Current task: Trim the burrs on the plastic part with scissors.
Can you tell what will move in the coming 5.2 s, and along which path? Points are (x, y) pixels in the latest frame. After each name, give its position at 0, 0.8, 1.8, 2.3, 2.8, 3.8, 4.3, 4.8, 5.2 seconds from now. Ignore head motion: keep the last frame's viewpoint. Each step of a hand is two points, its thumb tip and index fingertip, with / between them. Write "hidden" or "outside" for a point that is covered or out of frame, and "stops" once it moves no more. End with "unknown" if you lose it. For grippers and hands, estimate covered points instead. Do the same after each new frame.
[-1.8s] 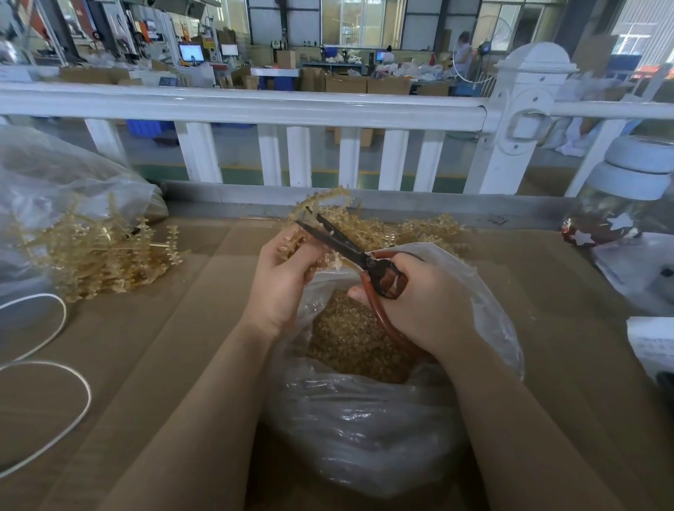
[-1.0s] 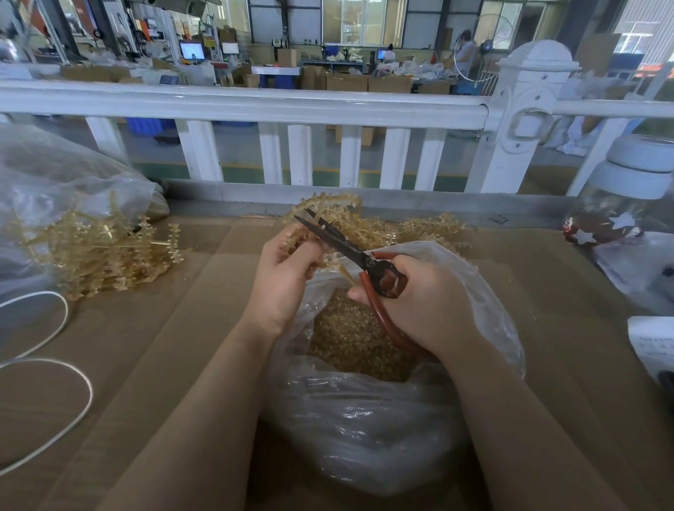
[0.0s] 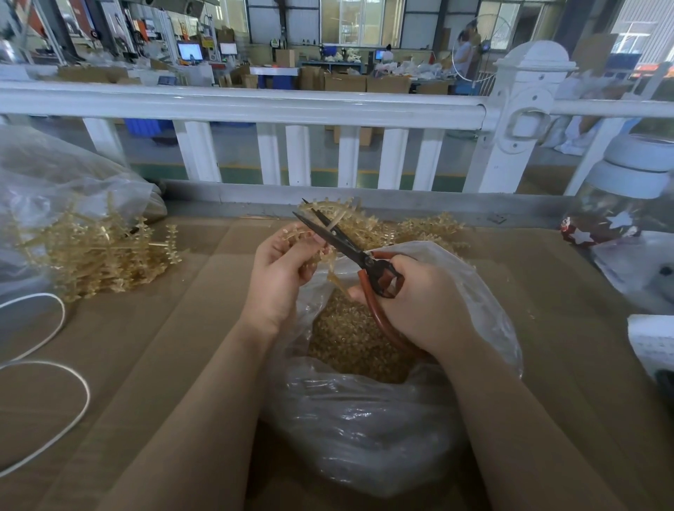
red-handled metal scissors: (369, 264) (369, 268) (376, 252) (376, 255) (373, 265) (377, 264) stops
translucent gold plastic sprig: (324, 234) (277, 223) (347, 262) (325, 253) (332, 264) (338, 262) stops
left hand: (321, 239)/(329, 241) (275, 224)/(279, 225) (358, 270)/(363, 277) (345, 262)/(347, 269) (325, 248)/(337, 256) (328, 250)/(345, 258) (327, 249)/(342, 249) (335, 248)/(347, 249) (334, 249)/(345, 247)
right hand: (348, 285)/(362, 263) (347, 287)/(367, 278) (361, 279)/(363, 275) (355, 268)/(364, 273) (366, 273)/(376, 268) (372, 272)/(389, 271) stops

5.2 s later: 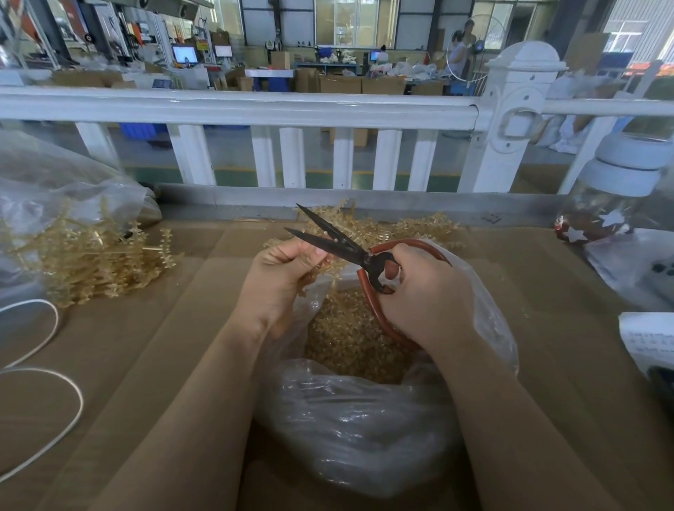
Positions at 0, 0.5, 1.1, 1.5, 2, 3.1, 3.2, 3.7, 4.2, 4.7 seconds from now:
red-handled metal scissors: (369, 261) (370, 264) (372, 265) (373, 267) (372, 269) (371, 269) (371, 269) (370, 266) (387, 250) (412, 234)
translucent gold plastic sprig: (332, 268) (333, 268) (336, 266) (340, 276) (340, 277) (339, 280) (339, 280) (331, 268) (355, 278) (370, 272)
left hand: (327, 251)/(339, 250) (326, 254)/(329, 262) (325, 246)/(340, 244) (329, 257)/(340, 263) (327, 259)/(339, 265) (334, 256)/(342, 266) (333, 256)/(342, 265) (325, 252)/(336, 260) (354, 265)/(362, 265) (370, 288)/(353, 265)
right hand: (361, 272)/(383, 271) (362, 270)/(380, 268) (364, 271)/(380, 273) (364, 271)/(378, 274) (363, 271)/(370, 266) (361, 274)/(366, 267) (362, 272)/(366, 268) (357, 274)/(365, 272) (367, 267)/(372, 275) (386, 249)/(390, 265)

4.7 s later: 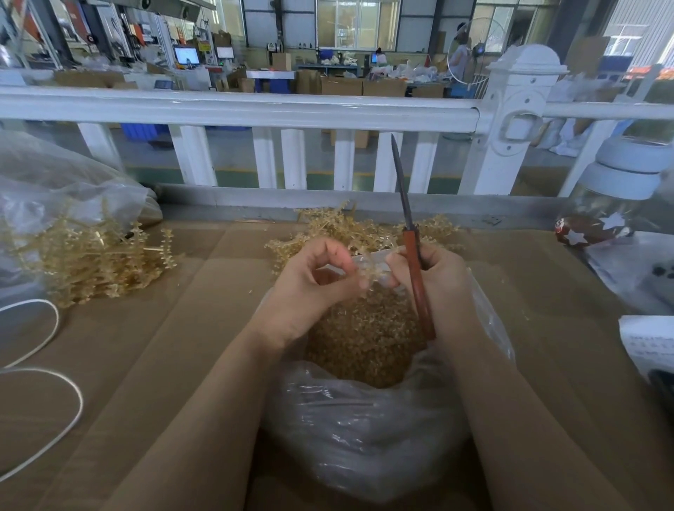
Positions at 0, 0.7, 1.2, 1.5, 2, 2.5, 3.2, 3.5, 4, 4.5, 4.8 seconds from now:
red-handled metal scissors: (412, 236) (400, 236) (416, 228) (413, 229) (419, 223) (384, 242) (369, 262) (363, 266) stops
translucent gold plastic sprig: (370, 274) (360, 281) (368, 269) (364, 271) (335, 227) (330, 231) (286, 223) (278, 223) stops
left hand: (369, 289)/(352, 267) (351, 265)/(349, 264) (362, 277)/(354, 265) (361, 287)/(349, 270) (332, 259)/(342, 250) (358, 266)/(358, 247) (324, 247)/(312, 217) (322, 245)/(305, 217) (324, 244)/(309, 215) (323, 241)/(302, 210) (325, 242)/(303, 209)
right hand: (385, 251)/(390, 267) (369, 265)/(373, 249) (382, 257)/(387, 241) (380, 256)/(387, 241) (384, 240)/(392, 246) (357, 268)/(364, 264) (341, 286)/(369, 268) (337, 291)/(365, 269) stops

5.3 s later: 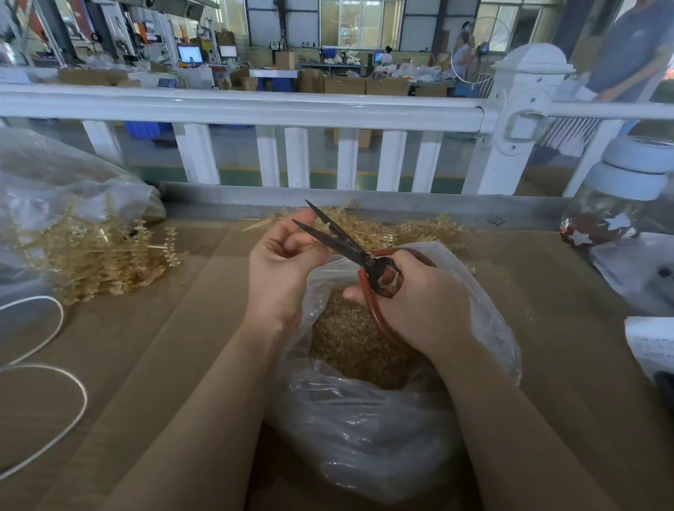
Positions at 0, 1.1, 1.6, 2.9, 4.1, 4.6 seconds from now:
red-handled metal scissors: (370, 263) (372, 263) (374, 263) (378, 260) (376, 262) (404, 239)
translucent gold plastic sprig: (292, 219) (308, 215) (314, 221) (317, 217) (320, 218) (359, 265)
left hand: (326, 253)/(316, 217) (339, 252)/(325, 216) (339, 250)/(312, 207) (338, 244)/(323, 214) (332, 243)/(314, 213) (358, 267)/(359, 247)
right hand: (345, 284)/(375, 270) (349, 285)/(372, 269) (352, 285)/(368, 261) (351, 282)/(377, 270) (354, 282)/(374, 271) (383, 252)/(393, 269)

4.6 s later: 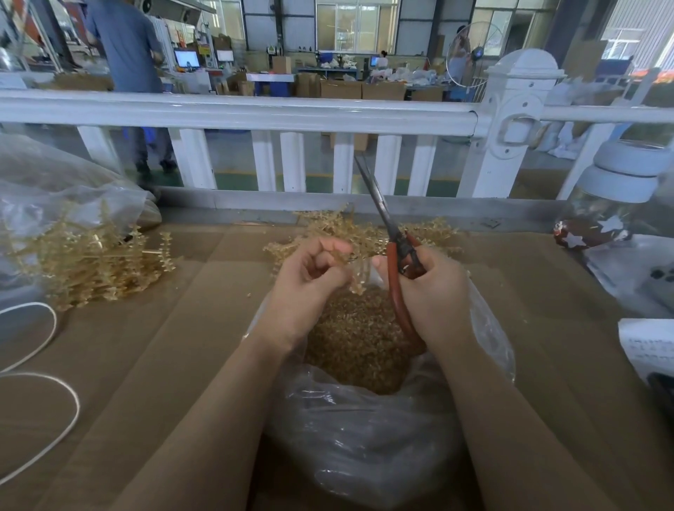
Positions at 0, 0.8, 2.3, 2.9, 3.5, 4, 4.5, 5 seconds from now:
red-handled metal scissors: (398, 242) (375, 264) (380, 251) (372, 262) (368, 269) stops
translucent gold plastic sprig: (353, 269) (317, 249) (343, 256) (353, 251) (336, 236) (339, 229) (338, 229) (343, 228)
left hand: (352, 271)/(353, 250) (330, 255)/(336, 264) (348, 263)/(342, 250) (337, 256)/(331, 250) (319, 252)/(317, 237) (327, 248)/(322, 235) (325, 247)/(324, 232) (330, 255)/(327, 244)
right hand: (377, 255)/(387, 272) (356, 277)/(376, 294) (353, 270)/(372, 266) (351, 277)/(386, 272) (345, 289)/(376, 277) (344, 282)/(377, 275) stops

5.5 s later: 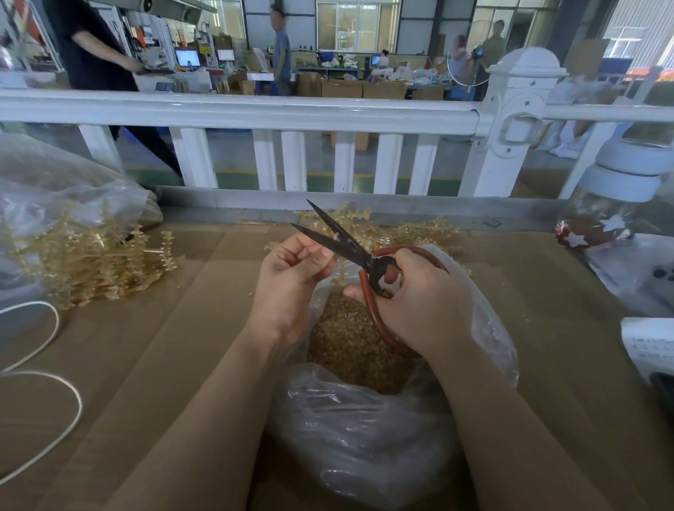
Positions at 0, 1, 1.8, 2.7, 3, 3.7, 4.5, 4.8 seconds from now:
translucent gold plastic sprig: (341, 232) (332, 235) (345, 229) (354, 225) stops
right hand: (347, 278)/(381, 268) (347, 282)/(382, 273) (345, 289)/(376, 274) (346, 287)/(376, 278) (346, 285)/(371, 277) (350, 283)/(376, 276) (347, 290)/(367, 273) (343, 287)/(367, 274)

